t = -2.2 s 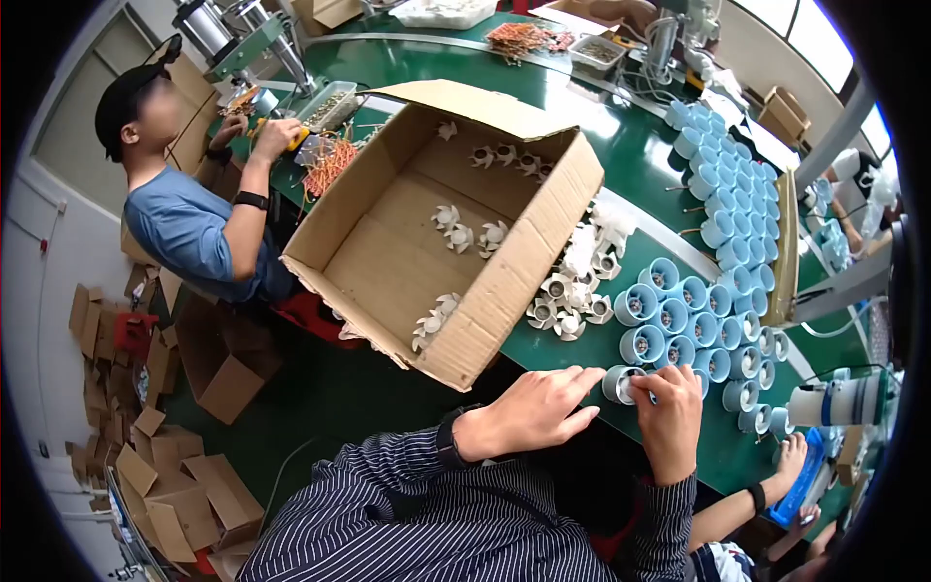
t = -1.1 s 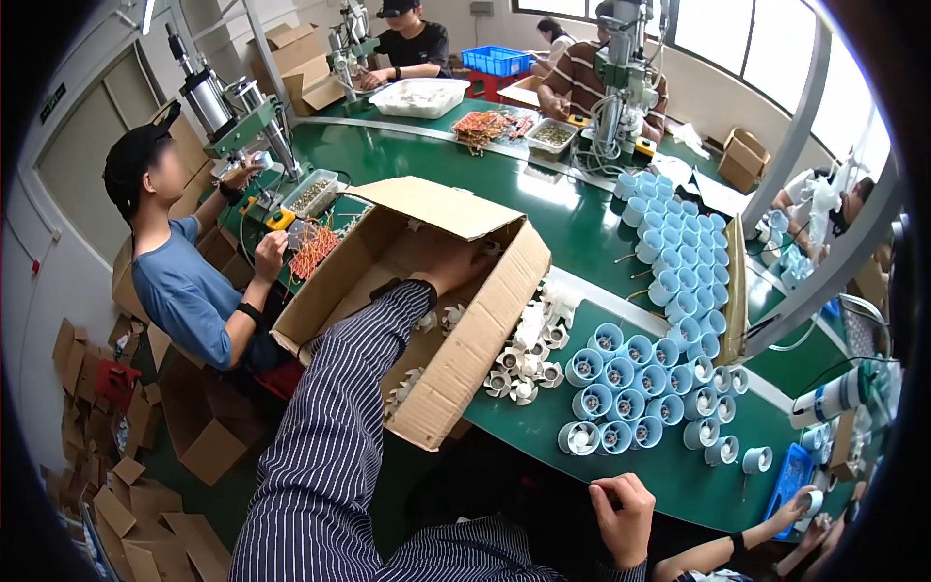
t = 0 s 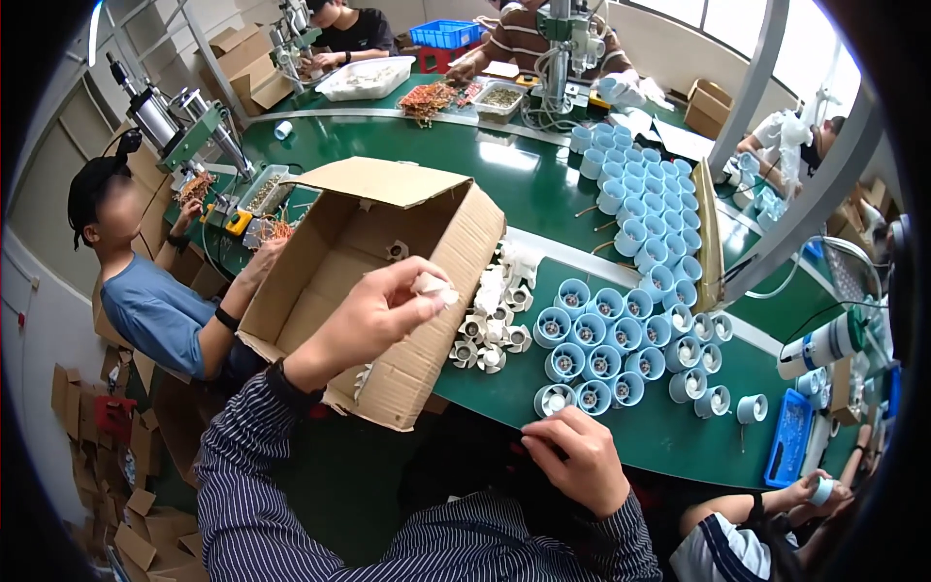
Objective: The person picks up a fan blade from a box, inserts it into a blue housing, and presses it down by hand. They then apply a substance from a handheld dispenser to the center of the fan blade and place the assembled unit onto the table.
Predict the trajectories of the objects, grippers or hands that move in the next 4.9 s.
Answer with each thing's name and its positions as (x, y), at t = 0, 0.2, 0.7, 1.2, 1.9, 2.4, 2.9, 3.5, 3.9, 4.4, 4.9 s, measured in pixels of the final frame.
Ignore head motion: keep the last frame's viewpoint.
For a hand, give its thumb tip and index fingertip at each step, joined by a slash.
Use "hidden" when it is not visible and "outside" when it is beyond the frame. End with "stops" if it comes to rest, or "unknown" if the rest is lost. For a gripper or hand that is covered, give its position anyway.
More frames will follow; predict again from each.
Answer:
white plastic fan blade: (435, 290) (494, 392) (557, 408) (594, 396) stops
white plastic fan blade: hidden (464, 396) (511, 425) (519, 394) (538, 408) (558, 418) (627, 388) stops
white plastic fan blade: hidden hidden hidden (501, 420) (524, 434) (541, 443) (542, 421) (556, 419) (602, 415) (651, 365) (651, 367)
left hand: (439, 303)/(448, 290) (489, 405)/(497, 380) (534, 431)/(536, 404) (515, 366)/(542, 380) (564, 422)/(563, 395) (580, 417)/(588, 415) (566, 386)/(580, 397) (570, 371)/(590, 374) (545, 370)/(569, 373) (459, 423)/(468, 412) (302, 271)/(313, 274)
right hand: (530, 438)/(532, 428) (514, 425)/(514, 407) (570, 421)/(568, 408) (611, 390)/(617, 391) (584, 414)/(588, 395) (571, 430)/(575, 419) (638, 384)/(645, 384) (569, 428)/(570, 415) (614, 418)/(621, 410) (663, 363)/(667, 361) (656, 366)/(661, 364)

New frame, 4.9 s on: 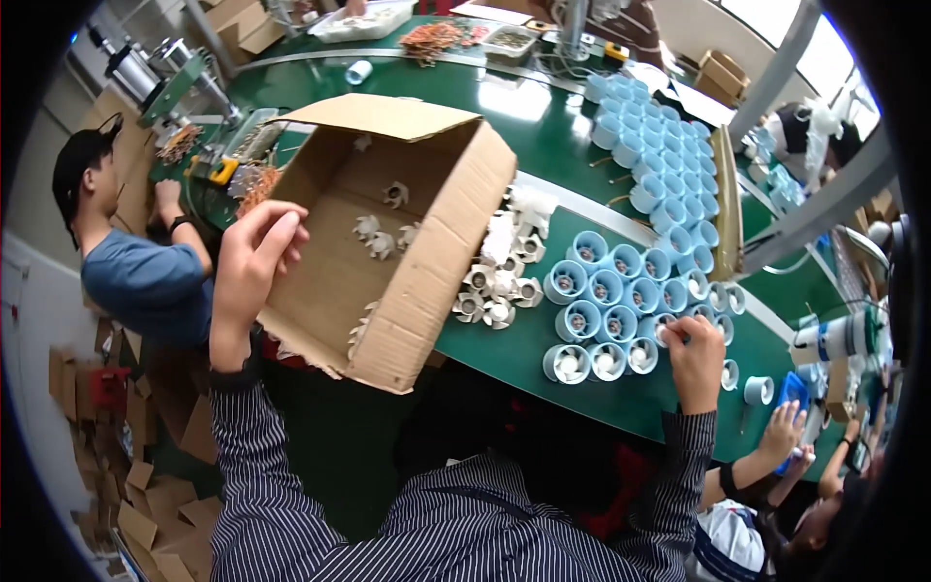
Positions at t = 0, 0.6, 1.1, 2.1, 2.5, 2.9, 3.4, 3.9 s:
white plastic fan blade: hidden hidden hidden hidden hidden hidden (377, 169) (479, 317)
white plastic fan blade: hidden hidden hidden hidden hidden hidden (358, 219) (446, 388)
left hand: (291, 217)/(304, 219) (399, 178)/(382, 158) (408, 167)/(407, 152) (403, 241)/(405, 219) (414, 248)/(416, 218) (419, 237)/(418, 212) (382, 185)/(391, 188) (475, 332)/(496, 318)
right hand: (669, 333)/(674, 331) (658, 372)/(662, 372) (642, 385)/(646, 383) (617, 413)/(619, 408) (613, 418)/(616, 414) (595, 422)/(597, 418) (589, 420)/(592, 412) (551, 390)/(553, 373)

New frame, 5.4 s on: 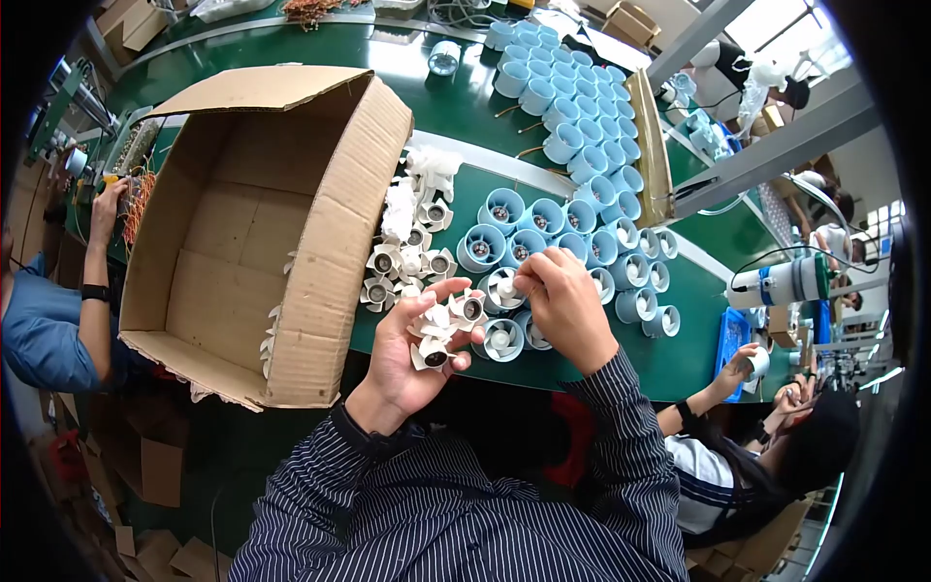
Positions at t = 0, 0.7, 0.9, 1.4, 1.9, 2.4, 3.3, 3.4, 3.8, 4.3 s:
white plastic fan blade: (467, 308) (494, 335) (503, 328) (553, 282) stops
white plastic fan blade: (435, 320) (462, 326) (467, 327) (457, 333) (477, 328) (500, 360) (610, 243) (606, 246) stops
white plastic fan blade: hidden hidden hidden hidden hidden hidden (454, 338) (455, 338) (482, 328) (493, 327)
white plastic fan blade: (431, 354) (456, 359) (470, 357) (449, 363) (455, 368) (462, 400) (445, 384) (442, 387) (449, 382) (462, 379)
left hand: (424, 291)/(465, 280) (471, 319)/(488, 312) (491, 320)/(498, 313) (457, 303)/(469, 313) (468, 302)/(492, 308) (505, 352)/(511, 355) (468, 320)/(485, 315) (463, 318)/(483, 312) (478, 318)/(502, 315) (478, 300)/(517, 319)
right hand: (521, 283)/(527, 278) (505, 314)/(504, 310) (513, 320)/(511, 322) (568, 280)/(573, 276) (551, 282)/(556, 273) (516, 370)/(516, 352) (623, 242)/(626, 247) (618, 240)/(622, 241) (602, 246)/(609, 245) (525, 347)/(527, 318)

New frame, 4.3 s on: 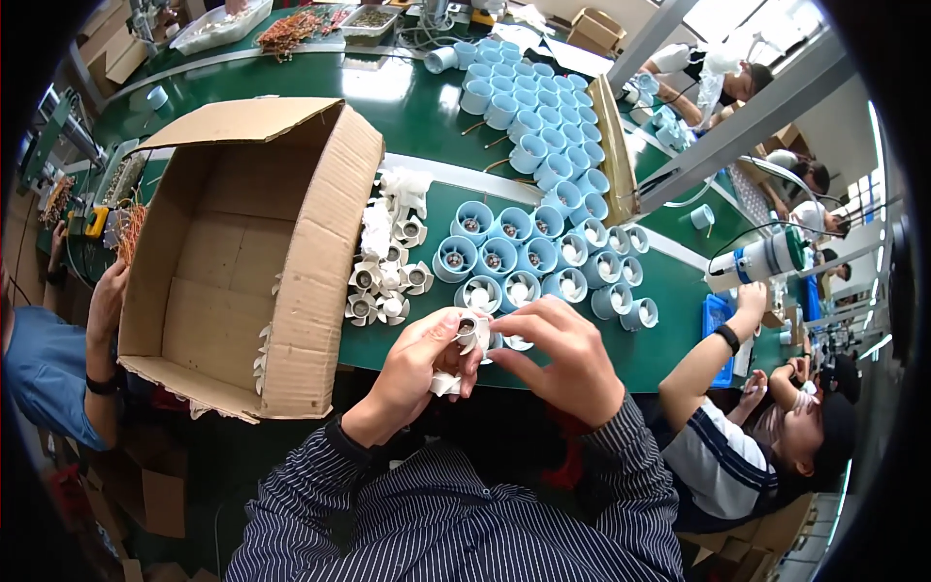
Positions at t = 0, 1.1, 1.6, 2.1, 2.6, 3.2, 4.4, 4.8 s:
white plastic fan blade: (470, 332) (538, 256) stops
white plastic fan blade: (445, 383) (454, 333) (457, 338) (480, 330) (553, 220) (552, 222) hidden (545, 224)
left hand: (453, 307)/(493, 322) (471, 355)/(473, 308) (453, 326)/(493, 325) (476, 349)/(480, 305) (435, 395)/(443, 347) (149, 352)/(159, 326) (288, 356)/(298, 326) (282, 378)/(297, 336)
right hand: (501, 346)/(499, 318) (542, 254)/(546, 252) (539, 254)/(542, 245) (493, 331)/(501, 328) (567, 220)/(571, 217) (556, 219)/(561, 215) (507, 337)/(501, 329) (308, 419)/(273, 383)

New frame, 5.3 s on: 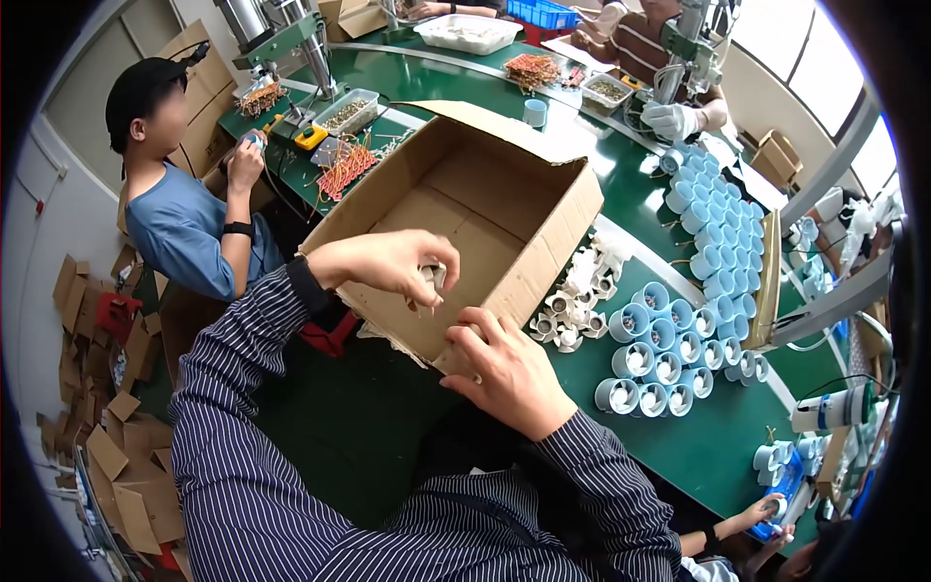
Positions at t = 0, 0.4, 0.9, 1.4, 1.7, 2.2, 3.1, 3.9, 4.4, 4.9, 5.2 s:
white plastic fan blade: hidden (458, 314) (557, 408) (712, 382) (690, 354) (661, 338) stops
white plastic fan blade: (431, 276) (435, 279) (537, 378) (564, 421) (524, 452) (455, 421) (608, 386) (634, 325) stops
white plastic fan blade: hidden hidden (517, 380) (548, 442) (508, 472) (436, 445) (580, 411) (571, 397) (555, 397) (566, 395) (565, 396)
left hand: (427, 312)/(444, 297) (461, 313)/(466, 282) (540, 414)/(542, 369) (565, 432)/(571, 416) (530, 462)/(538, 449) (451, 434)/(451, 417) (593, 381)/(606, 375) (578, 370)/(595, 364) (572, 364)/(595, 359) (576, 354)/(601, 362) (579, 356)/(610, 370)
right hand: (451, 383)/(455, 339) (471, 367)/(483, 322) (568, 422)/(580, 409) (711, 391)/(705, 387) (701, 357)/(696, 358) (671, 339)/(675, 337) (622, 409)/(631, 388) (650, 319)/(654, 321) (645, 318)/(650, 320) (636, 325)/(639, 323) (607, 393)/(613, 378)

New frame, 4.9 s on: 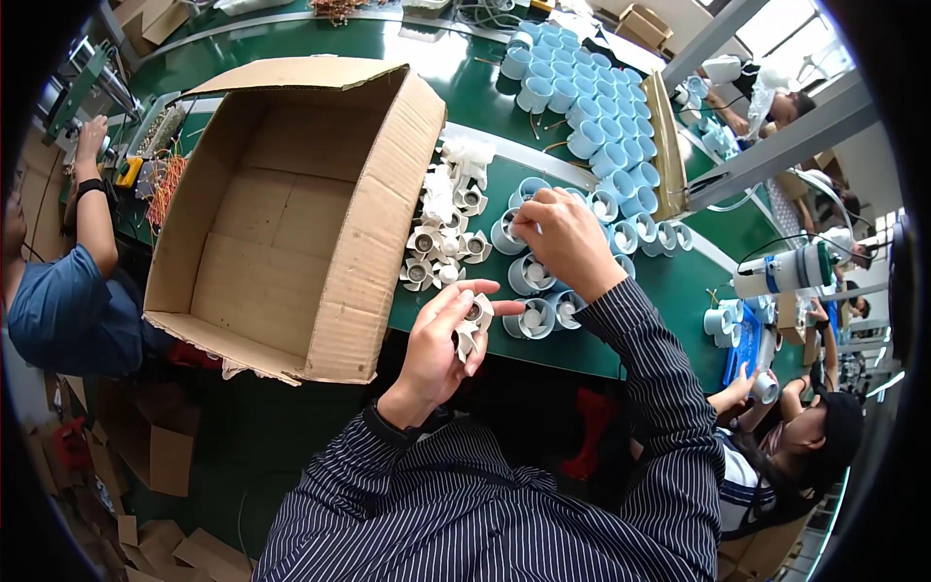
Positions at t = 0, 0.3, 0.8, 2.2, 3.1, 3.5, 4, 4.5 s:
white plastic fan blade: (479, 311) (483, 314) (577, 202) hidden (570, 209) stops
white plastic fan blade: (467, 340) (465, 344) (485, 334) (534, 196) stops
left hand: (460, 290)/(493, 286) (465, 292)/(506, 294) (482, 305)/(507, 303) (482, 321)/(491, 341) (375, 305)/(379, 350) (522, 377)/(490, 405) (348, 487)/(341, 502) (435, 423)/(428, 420)
right hand: (520, 231)/(523, 228) (511, 325)/(511, 308) (591, 202)/(596, 198) (552, 188)/(555, 185) (487, 362)/(494, 347) (532, 384)/(538, 377) (527, 364)/(530, 357) (501, 359)/(501, 352)

